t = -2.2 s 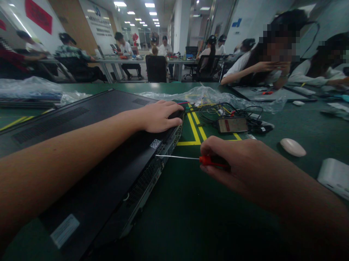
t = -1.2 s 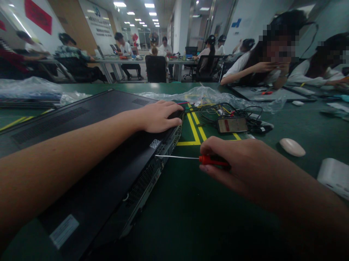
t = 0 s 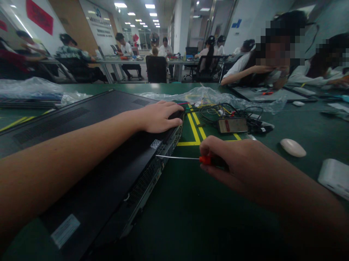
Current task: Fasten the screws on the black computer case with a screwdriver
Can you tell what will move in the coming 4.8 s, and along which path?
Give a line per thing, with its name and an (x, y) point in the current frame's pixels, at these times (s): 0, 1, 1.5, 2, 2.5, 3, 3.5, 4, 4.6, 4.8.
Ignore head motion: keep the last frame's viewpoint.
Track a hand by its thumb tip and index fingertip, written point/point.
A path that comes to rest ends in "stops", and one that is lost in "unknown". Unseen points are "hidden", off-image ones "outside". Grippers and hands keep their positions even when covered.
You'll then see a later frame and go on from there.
right hand: (207, 162)/(205, 160) (207, 163)/(206, 161) (202, 162)/(203, 164) (199, 167)/(202, 163) (207, 164)/(206, 162) (207, 163)/(207, 162) (207, 165)/(206, 162) (206, 164)/(206, 163) (202, 163)/(205, 166) (201, 158)/(203, 167)

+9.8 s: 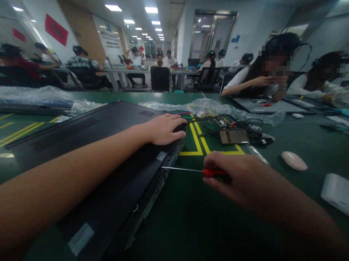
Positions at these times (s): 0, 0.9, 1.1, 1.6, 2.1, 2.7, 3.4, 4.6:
right hand: (209, 177)/(206, 175) (208, 179)/(208, 180) (206, 182)/(207, 184) (203, 181)/(200, 172) (208, 182)/(207, 180) (213, 180)/(208, 180) (212, 177)/(207, 177) (212, 176)/(208, 176)

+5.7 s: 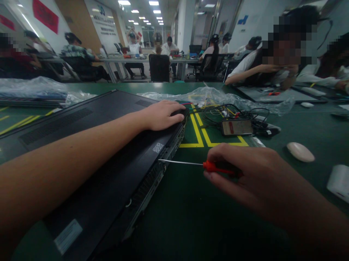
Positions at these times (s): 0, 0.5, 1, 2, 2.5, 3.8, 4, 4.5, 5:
right hand: (212, 169)/(209, 170) (204, 165)/(205, 173) (214, 171)/(209, 170) stops

